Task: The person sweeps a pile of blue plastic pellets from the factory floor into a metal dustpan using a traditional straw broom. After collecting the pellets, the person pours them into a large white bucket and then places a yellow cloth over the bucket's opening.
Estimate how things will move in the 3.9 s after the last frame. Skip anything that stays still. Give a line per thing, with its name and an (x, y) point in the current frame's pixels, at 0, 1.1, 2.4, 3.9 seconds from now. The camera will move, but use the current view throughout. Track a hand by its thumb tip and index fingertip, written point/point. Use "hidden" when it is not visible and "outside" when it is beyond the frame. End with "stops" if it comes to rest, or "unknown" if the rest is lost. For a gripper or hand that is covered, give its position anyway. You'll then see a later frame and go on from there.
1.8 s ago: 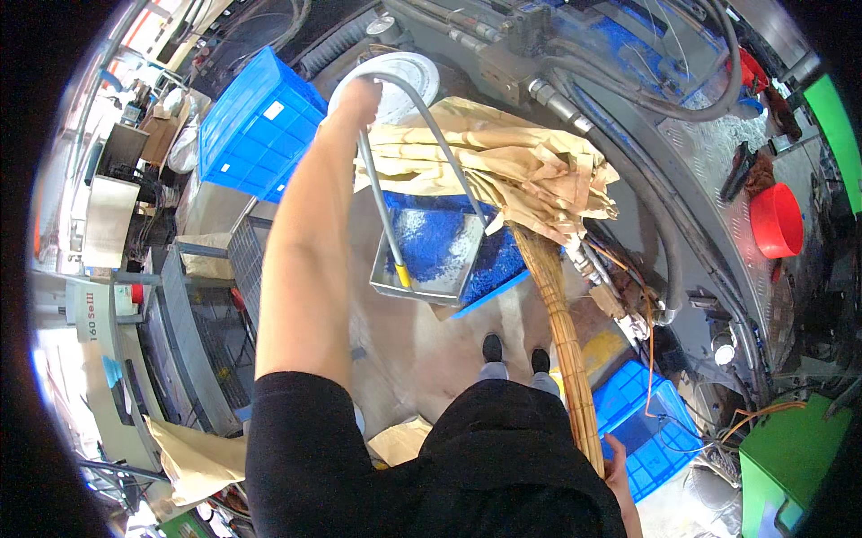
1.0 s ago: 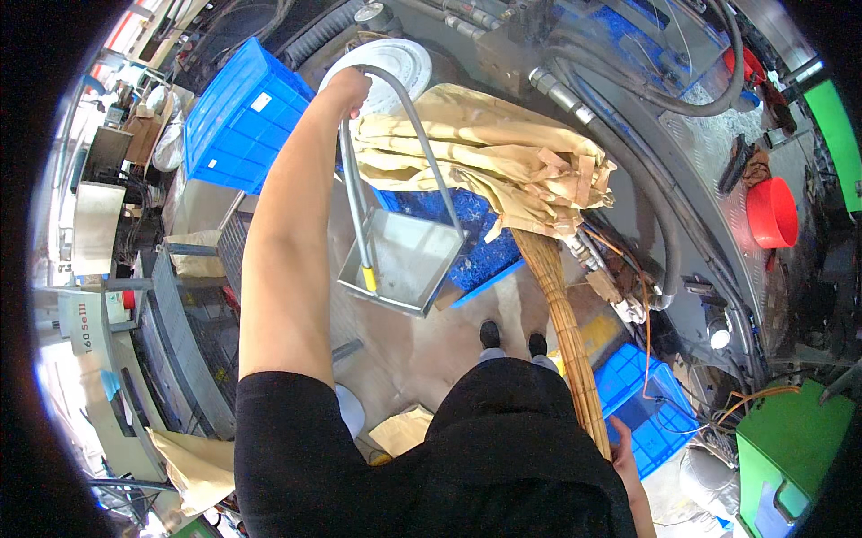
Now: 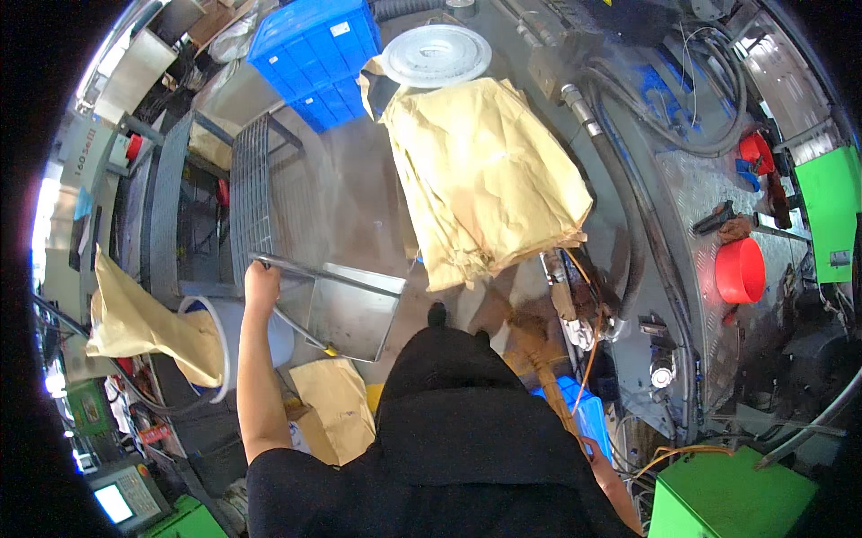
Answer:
metal dustpan with loop handle: (350, 312) (379, 411) (391, 392) (416, 438)
straw broom: (547, 374) (482, 318) (432, 355) (378, 367)
left hand: (273, 266)/(272, 274) (398, 442)/(398, 437) (422, 415)/(420, 414) (439, 427)/(438, 426)
right hand: (571, 465)/(581, 439) (563, 416)/(568, 381) (457, 341)/(451, 331) (383, 336)/(378, 334)

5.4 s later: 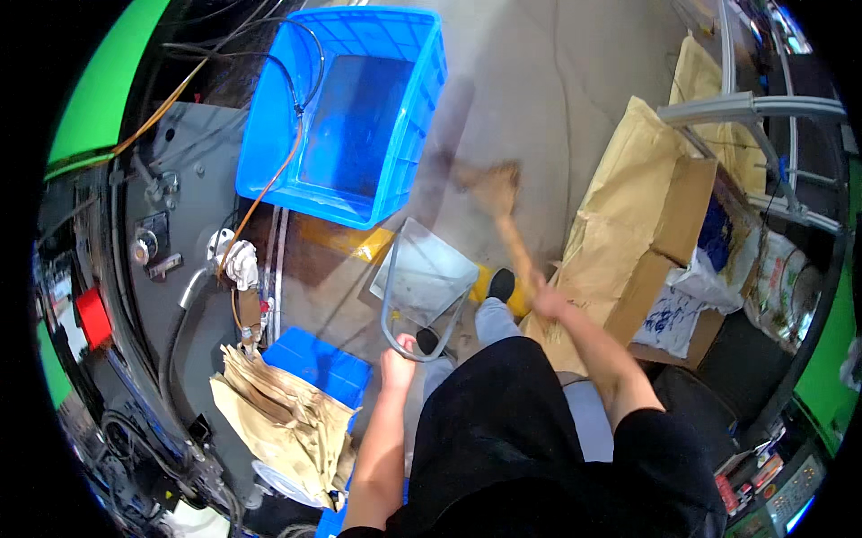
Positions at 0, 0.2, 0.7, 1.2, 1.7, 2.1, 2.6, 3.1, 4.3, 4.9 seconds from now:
metal dustpan with loop handle: (424, 272) (412, 286) (388, 335) (374, 366) (371, 375) (383, 369) (402, 375) (531, 278) outside outside
straw broom: (509, 229) (496, 300) (513, 248) (452, 256) (464, 319) (522, 307) (576, 344) (573, 267) (606, 71) outside
left hand: (409, 343)/(410, 341) (408, 340)/(411, 339) (386, 383)/(388, 380) (378, 404)/(378, 400) (383, 402)/(386, 398) (386, 400)/(386, 397) (408, 396)/(408, 388) (475, 332)/(483, 321) outside outside
right hand: (529, 296)/(535, 267) (547, 379)/(545, 347) (502, 332)/(512, 309) (467, 362)/(464, 329) (465, 389)/(459, 361) (538, 434)/(536, 396) (588, 468)/(590, 443) (630, 395)/(623, 366) (674, 29)/(664, 36) outside

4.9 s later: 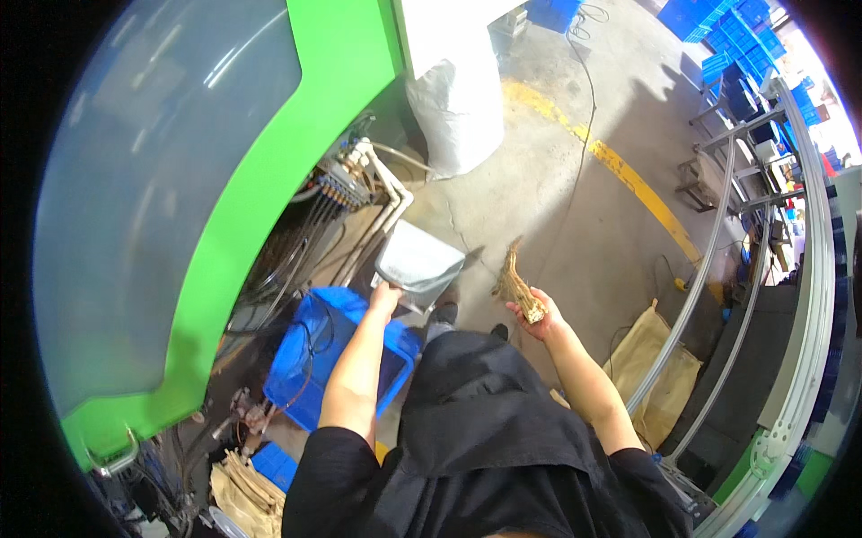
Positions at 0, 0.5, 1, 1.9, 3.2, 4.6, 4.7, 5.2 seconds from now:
metal dustpan with loop handle: (418, 264) (399, 261) hidden hidden hidden hidden hidden hidden
straw broom: (517, 285) (447, 201) stops
flat tan paper sack: (493, 472) (493, 472) (493, 472) (493, 472) (467, 510) outside stops
left hand: (399, 290)/(398, 282) (370, 268)/(368, 259) (452, 267)/(459, 263) (530, 415)/(531, 412) (477, 517)/(483, 517) (448, 471)/(451, 464) (436, 452)/(434, 448) outside
right hand: (531, 287)/(516, 291) (468, 254)/(468, 245) (486, 446)/(493, 436) (410, 501)/(405, 495) (406, 506)/(400, 498) (391, 496)/(386, 491) (383, 505)/(378, 495) outside

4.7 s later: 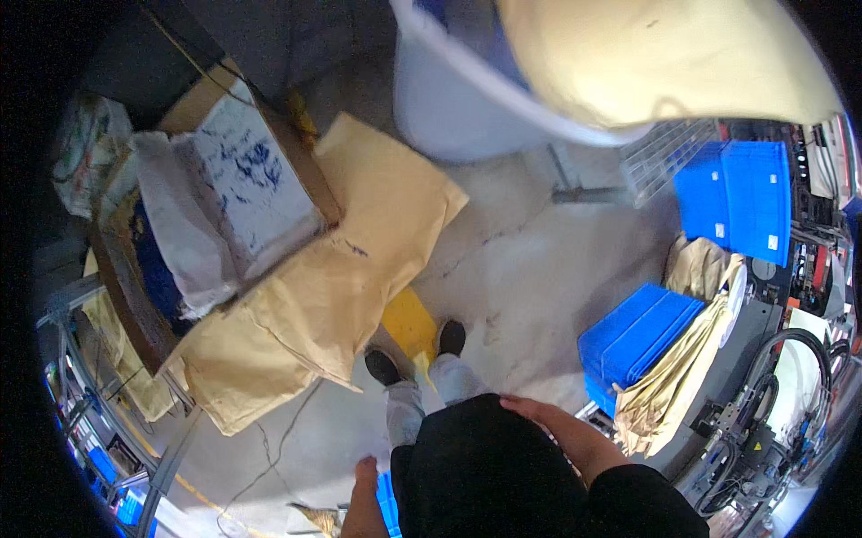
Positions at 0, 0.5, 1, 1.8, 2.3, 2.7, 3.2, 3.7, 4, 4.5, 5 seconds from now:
left hand: (375, 453)/(375, 454) (318, 346)/(306, 325) (383, 79)/(347, 65) outside outside outside outside outside outside (341, 25)/(330, 14) (443, 431)/(433, 430)
right hand: (499, 399)/(499, 391) (563, 372)/(569, 348) (625, 132)/(614, 74) outside outside outside outside outside outside outside (536, 68)/(491, 10)

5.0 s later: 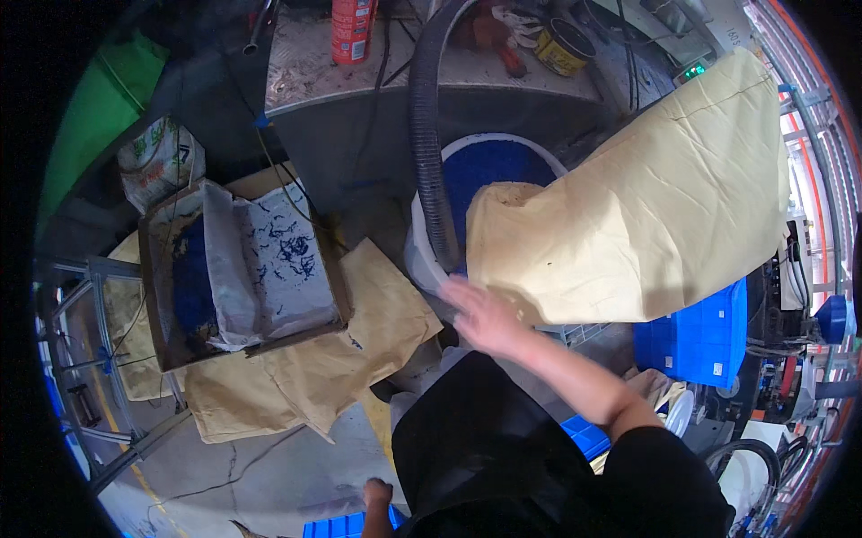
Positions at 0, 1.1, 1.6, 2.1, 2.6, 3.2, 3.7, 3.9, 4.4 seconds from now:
left hand: (390, 485)/(382, 484) (464, 433)/(443, 433) (464, 437)/(443, 436) (439, 439)/(417, 434) (367, 474)/(359, 470) (432, 512)/(423, 505) outside outside outside
right hand: (458, 312)/(445, 282) (533, 175)/(534, 176) (525, 168)/(528, 169) (526, 131)/(531, 141) (518, 368)/(520, 362) (459, 413)/(440, 396) (339, 499)/(329, 482) (306, 499)/(301, 483) (199, 504)/(201, 493)

